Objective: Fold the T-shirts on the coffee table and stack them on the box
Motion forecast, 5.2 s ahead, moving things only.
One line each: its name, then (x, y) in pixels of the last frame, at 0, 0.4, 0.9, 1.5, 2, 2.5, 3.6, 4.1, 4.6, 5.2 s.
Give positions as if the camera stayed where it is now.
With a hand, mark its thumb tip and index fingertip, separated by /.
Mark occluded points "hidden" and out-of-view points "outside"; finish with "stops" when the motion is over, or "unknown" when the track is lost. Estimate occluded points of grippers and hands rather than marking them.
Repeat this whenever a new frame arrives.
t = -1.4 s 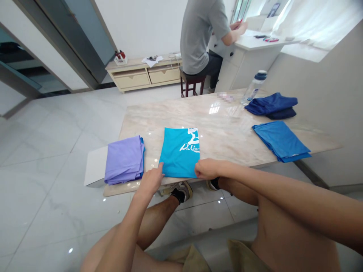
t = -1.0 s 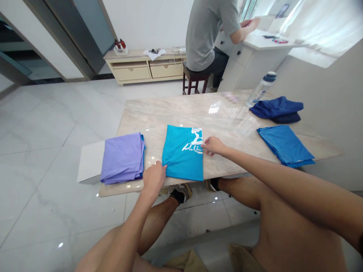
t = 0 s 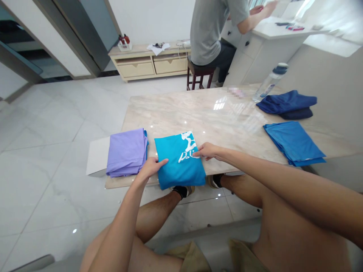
turquoise T-shirt with white print: (180, 159) (176, 141) (176, 154) (183, 161) (188, 165) (148, 150) (128, 145) (128, 146) (127, 146) (129, 150)
left hand: (170, 160)/(162, 166) (157, 146)/(154, 145) (146, 147)/(137, 156) (163, 162)/(159, 164) (179, 164)/(176, 166) (137, 168)/(136, 170) (130, 155)/(131, 155) (143, 160)/(140, 152) (126, 153)/(132, 151) (140, 150)/(138, 140)
right hand: (191, 156)/(195, 156) (196, 129)/(198, 130) (193, 128)/(203, 132) (204, 146)/(206, 145) (192, 157)/(195, 156) (143, 129)/(144, 126) (149, 150)/(152, 154) (147, 153)/(145, 155) (161, 148)/(162, 151) (216, 166)/(213, 166)

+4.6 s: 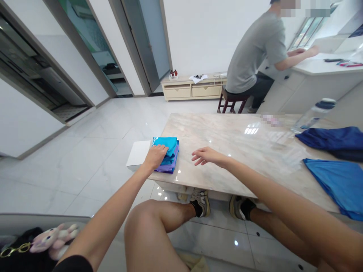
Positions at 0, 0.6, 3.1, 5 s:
blue Yantai Marathon T-shirt: (339, 184) (339, 184) outside (324, 194)
left hand: (165, 153)/(168, 153) (173, 154)/(173, 146) unknown
right hand: (192, 155)/(191, 158) (239, 183)/(236, 184) outside/(359, 174) unknown

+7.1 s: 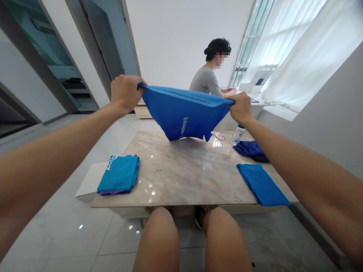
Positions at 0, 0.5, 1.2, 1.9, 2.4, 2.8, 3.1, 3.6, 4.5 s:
blue Yantai Marathon T-shirt: (187, 115) (189, 156) (192, 176) (188, 171) (191, 173) (193, 181) (190, 181) stops
left hand: (145, 88)/(145, 85) (161, 175)/(166, 175) (160, 186)/(158, 189) (173, 174)/(173, 165) (172, 189)/(170, 178) (163, 205)/(167, 196) (170, 186)/(172, 181) (175, 175)/(176, 167) (168, 161)/(163, 158)

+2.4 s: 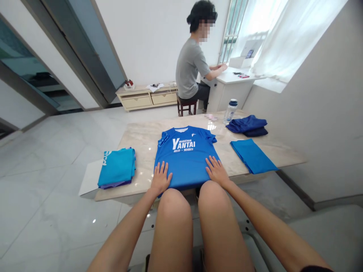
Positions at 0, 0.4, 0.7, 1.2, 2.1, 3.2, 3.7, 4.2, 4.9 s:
blue Yantai Marathon T-shirt: (187, 156) (189, 163) (186, 164) (188, 160) stops
left hand: (171, 173)/(167, 164) (164, 188)/(167, 180) (168, 171)/(170, 166) (172, 161)/(172, 153) (163, 148)/(158, 147) (143, 162)/(142, 164) (148, 162)/(147, 166) stops
right hand: (207, 168)/(205, 159) (217, 178)/(214, 175) (210, 162)/(207, 157) (205, 158)/(205, 149) (207, 165)/(206, 156) (207, 164)/(207, 157) (220, 144)/(223, 146) (226, 134)/(227, 135) (204, 136)/(202, 135)

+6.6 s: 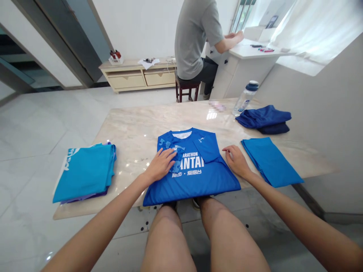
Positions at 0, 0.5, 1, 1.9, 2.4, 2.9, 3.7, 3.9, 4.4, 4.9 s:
left hand: (173, 160)/(177, 153) (168, 136)/(161, 138) (161, 138)/(159, 135) (159, 179)/(165, 178) (154, 184)/(159, 185) (156, 190)/(162, 192) (168, 165)/(166, 153) (168, 160)/(167, 150) (169, 179)/(170, 173) (234, 184)/(226, 177)
right hand: (227, 151)/(222, 152) (206, 137)/(208, 130) (208, 134)/(210, 131) (227, 162)/(222, 161) (223, 173)/(219, 174) (216, 185)/(214, 186) (204, 161)/(206, 149) (203, 158)/(207, 147) (223, 167)/(223, 166) (239, 156)/(237, 157)

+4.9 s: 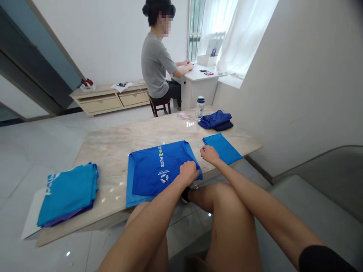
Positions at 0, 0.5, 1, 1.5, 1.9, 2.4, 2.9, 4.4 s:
blue Yantai Marathon T-shirt: (162, 171) (163, 169) (160, 172) (149, 175) (145, 177) stops
left hand: (197, 171)/(193, 168) (196, 172)/(196, 168) (185, 170)/(185, 171) (151, 178)/(151, 179) (146, 184)/(144, 191) (130, 193)/(129, 203) (128, 196)/(126, 204) (137, 156)/(134, 156)
right hand: (201, 151)/(201, 153) (205, 155)/(204, 157) (181, 148)/(184, 150) (155, 145)/(156, 149) unknown

